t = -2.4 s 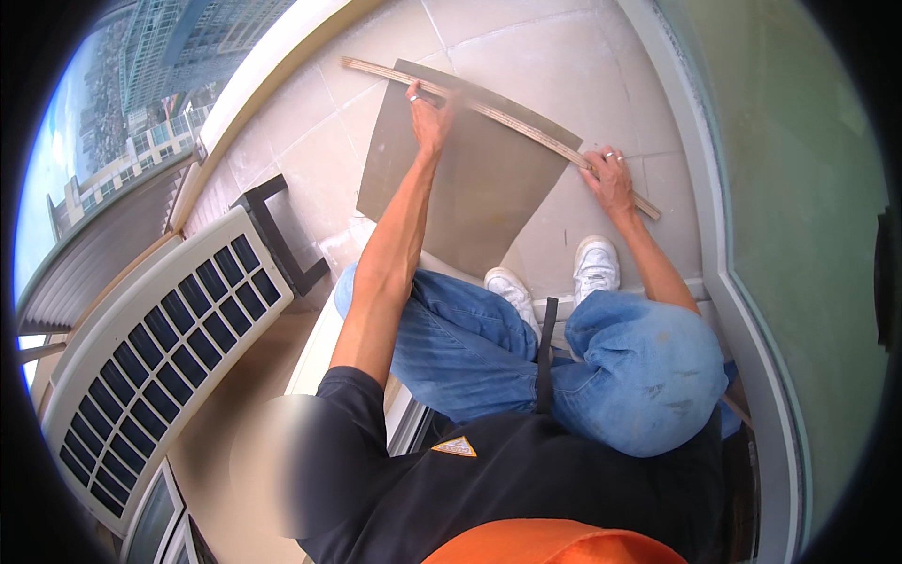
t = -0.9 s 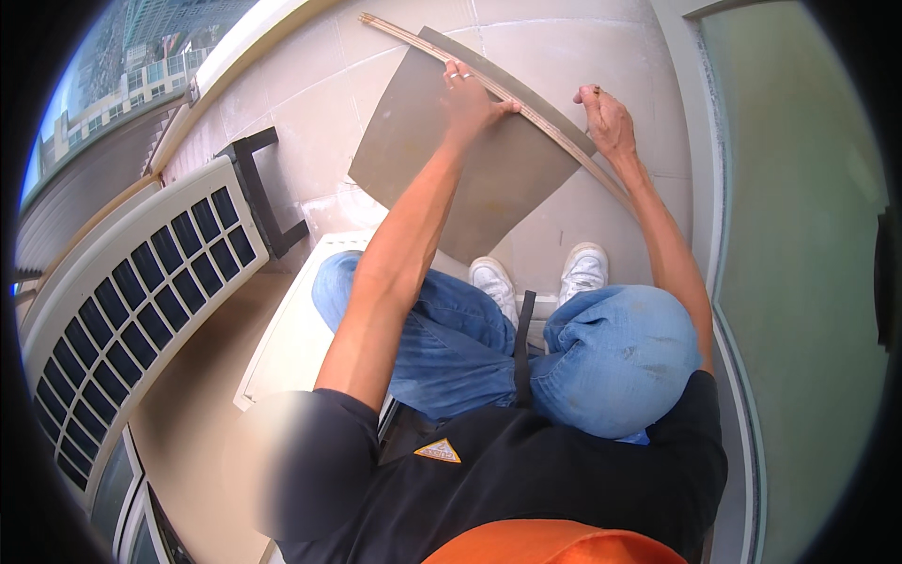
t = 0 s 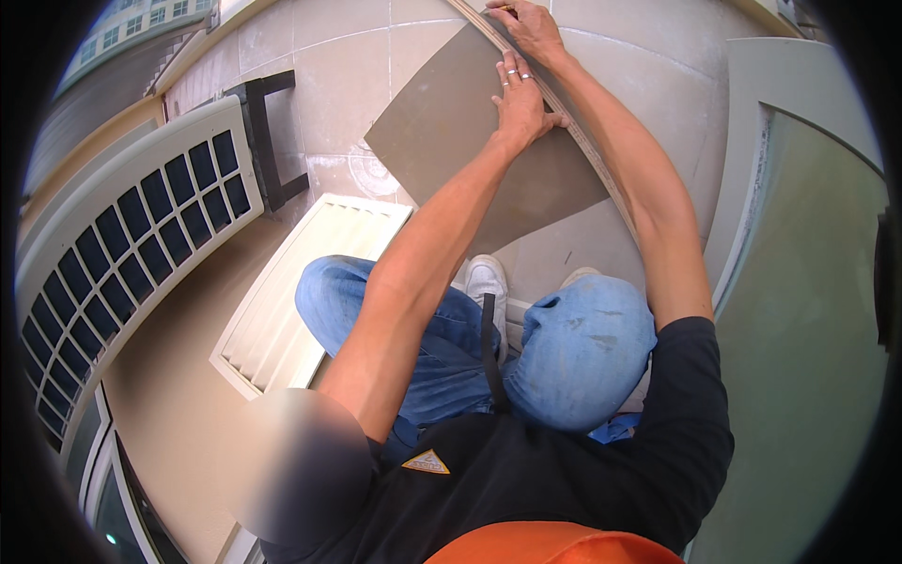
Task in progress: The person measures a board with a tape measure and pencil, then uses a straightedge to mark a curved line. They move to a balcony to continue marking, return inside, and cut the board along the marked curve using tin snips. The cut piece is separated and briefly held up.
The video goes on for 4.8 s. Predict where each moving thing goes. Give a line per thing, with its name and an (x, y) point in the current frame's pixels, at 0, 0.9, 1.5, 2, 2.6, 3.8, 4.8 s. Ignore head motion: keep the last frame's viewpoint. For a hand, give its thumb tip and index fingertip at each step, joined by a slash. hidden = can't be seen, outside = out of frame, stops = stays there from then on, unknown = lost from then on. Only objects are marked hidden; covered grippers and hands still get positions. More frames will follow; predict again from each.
thin brown sheet: (479, 148) (479, 148) (479, 148) (479, 148) (479, 148) (479, 148) (497, 130)
long wooden straightedge: hidden (567, 122) (564, 120) (572, 128) hidden (571, 127) (590, 92)
small dark marking tool: (505, 10) (554, 68) hidden hidden hidden hidden hidden
right hand: (495, 10)/(492, 6) (546, 66)/(543, 62) (483, 3)/(481, 4) (576, 111)/(570, 103) (632, 210)/(630, 202) outside (610, 135)/(615, 132)

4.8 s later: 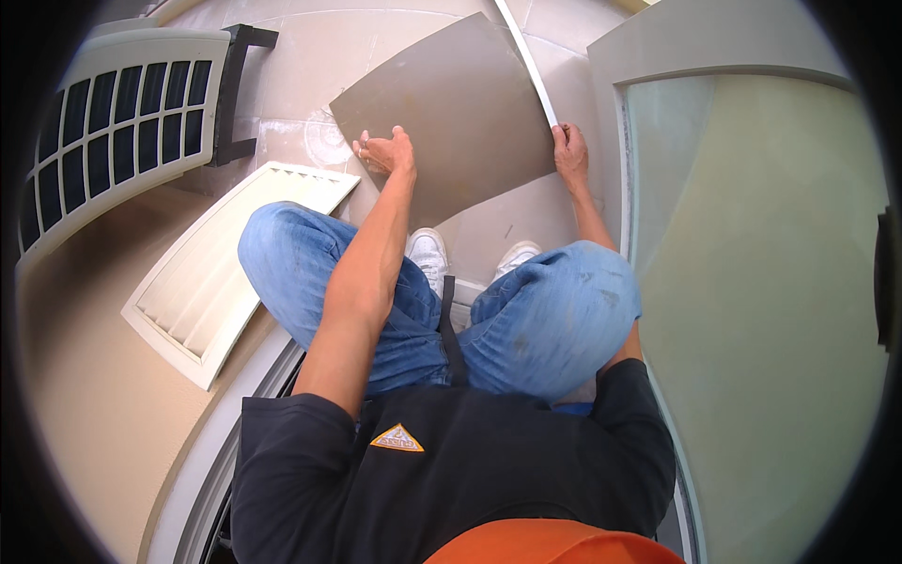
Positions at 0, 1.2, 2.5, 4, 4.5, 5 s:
thin brown sheet: (451, 120) (277, 43) outside (261, 562) (255, 560) (238, 555)
long wooden straightedge: (541, 92) (578, 157) (481, 452) (238, 341) (227, 340) (220, 350)
small dark marking tool: hidden (384, 147) hidden outside outside outside
left hand: (395, 131)/(361, 139) (424, 148)/(397, 154) outside outside outside outside
right hand: (555, 126)/(557, 128) (598, 220)/(598, 224) (529, 475)/(548, 466) (235, 364)/(222, 337) (220, 355)/(212, 344) (203, 358)/(203, 349)

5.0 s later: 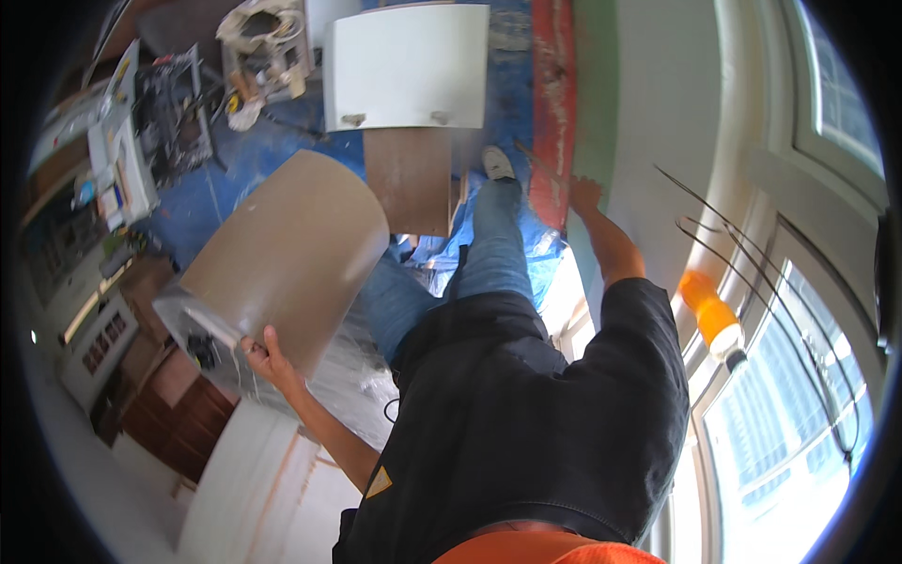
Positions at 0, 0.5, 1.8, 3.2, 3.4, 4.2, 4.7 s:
thin brown sheet: (293, 254) (263, 154) (237, 184) (239, 227) (240, 232) (228, 223) (328, 94)
long wooden straightedge: (557, 178) (584, 204) (461, 211) (461, 211) (461, 211) (461, 211) hidden
yellow and black tin snips: hidden hidden hidden (126, 69) (143, 43) (222, 14) (380, 5)
small dark marking tool: (255, 347) (196, 222) (213, 248) (250, 274) (254, 276) hidden hidden
left hand: (269, 327)/(263, 334) (211, 212)/(208, 215) (219, 233)/(221, 240) (249, 261)/(252, 269) (252, 263)/(255, 271) (224, 278)/(226, 273) (260, 135)/(259, 122)
right hand: (572, 186)/(574, 182) (587, 180)/(593, 178) (481, 75)/(479, 59) (171, 75)/(165, 66) (154, 52)/(140, 44) (152, 57)/(159, 45) (403, 38)/(423, 31)

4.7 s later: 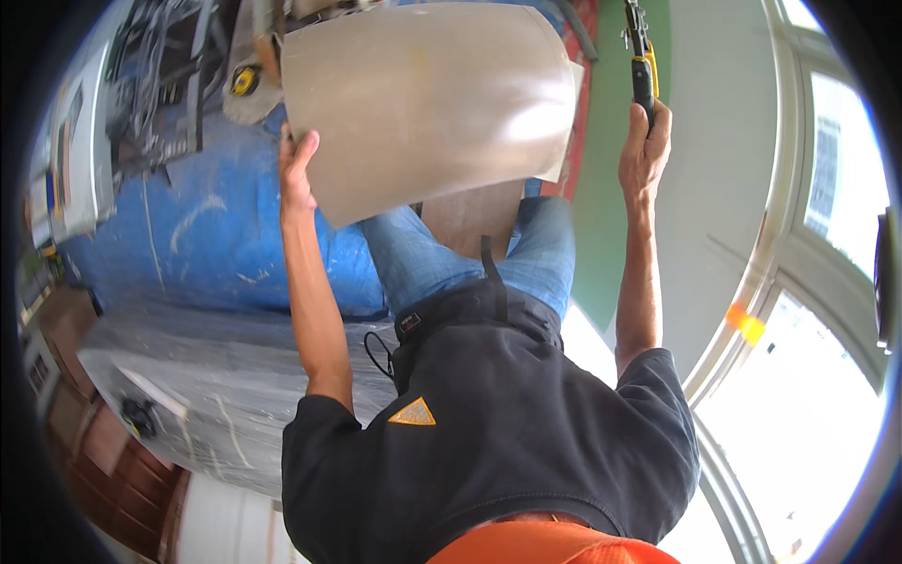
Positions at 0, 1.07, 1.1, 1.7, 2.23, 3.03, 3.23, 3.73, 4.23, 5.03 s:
thin brown sheet: (430, 106) (461, 151) (461, 151) (461, 151) (461, 151) (463, 140) (464, 140) (471, 160) (503, 174) (515, 184)
yellow and black tin snips: (641, 63) (501, 174) (499, 175) (544, 206) (579, 219) (567, 213) (555, 202) (571, 212) (559, 275) (551, 272)
left hand: (313, 134)/(307, 114) (526, 196)/(499, 149) (528, 199)/(495, 145) (546, 229)/(539, 200) (517, 205)/(505, 185) (476, 191)/(461, 186) (477, 191)/(463, 184) (494, 207)/(492, 197) (529, 205)/(524, 196) (547, 212)/(539, 198)
right hand: (638, 106)/(637, 102) (506, 218)/(509, 191) (505, 219)/(508, 192) (505, 230)/(538, 185) (549, 220)/(570, 204) (541, 232)/(548, 205) (535, 225)/(537, 195) (549, 237)/(550, 199) (539, 311)/(545, 282) (531, 308)/(540, 282)

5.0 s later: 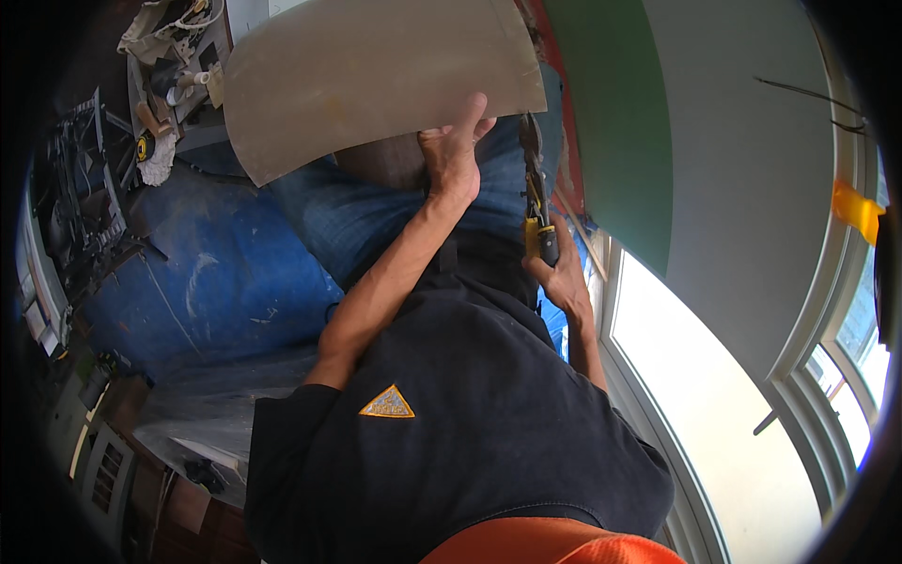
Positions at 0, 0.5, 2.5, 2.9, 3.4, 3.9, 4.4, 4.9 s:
left hand: (481, 99)/(462, 86) (482, 102)/(464, 90) (490, 118)/(483, 108) (487, 111)/(477, 103) (488, 116)/(477, 107) stops

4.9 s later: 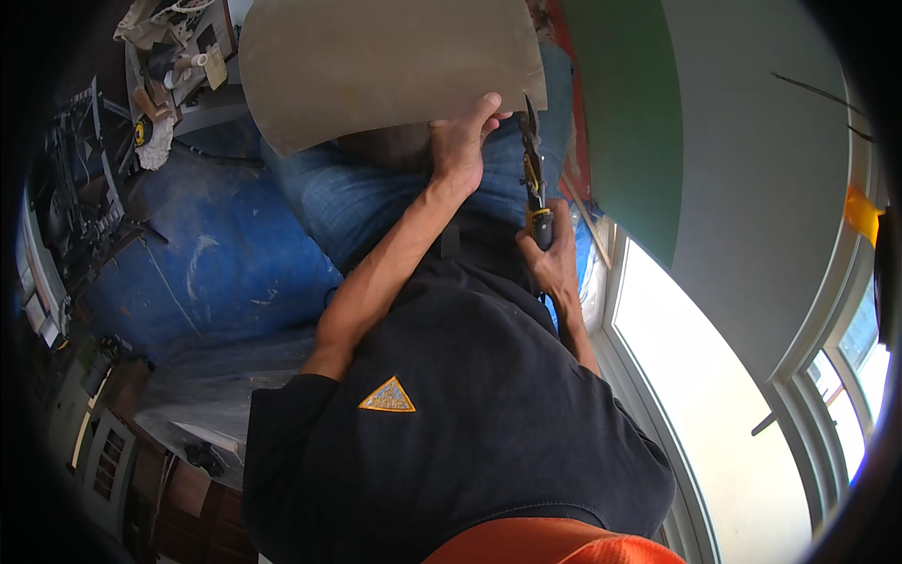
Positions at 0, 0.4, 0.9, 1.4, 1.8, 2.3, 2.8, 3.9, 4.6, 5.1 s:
left hand: (496, 99)/(486, 92) (498, 101)/(488, 94) (499, 101)/(488, 93) (499, 104)/(487, 95) (499, 105)/(488, 96) (499, 108)/(487, 98) (500, 107)/(489, 98) (499, 113)/(489, 105) stops

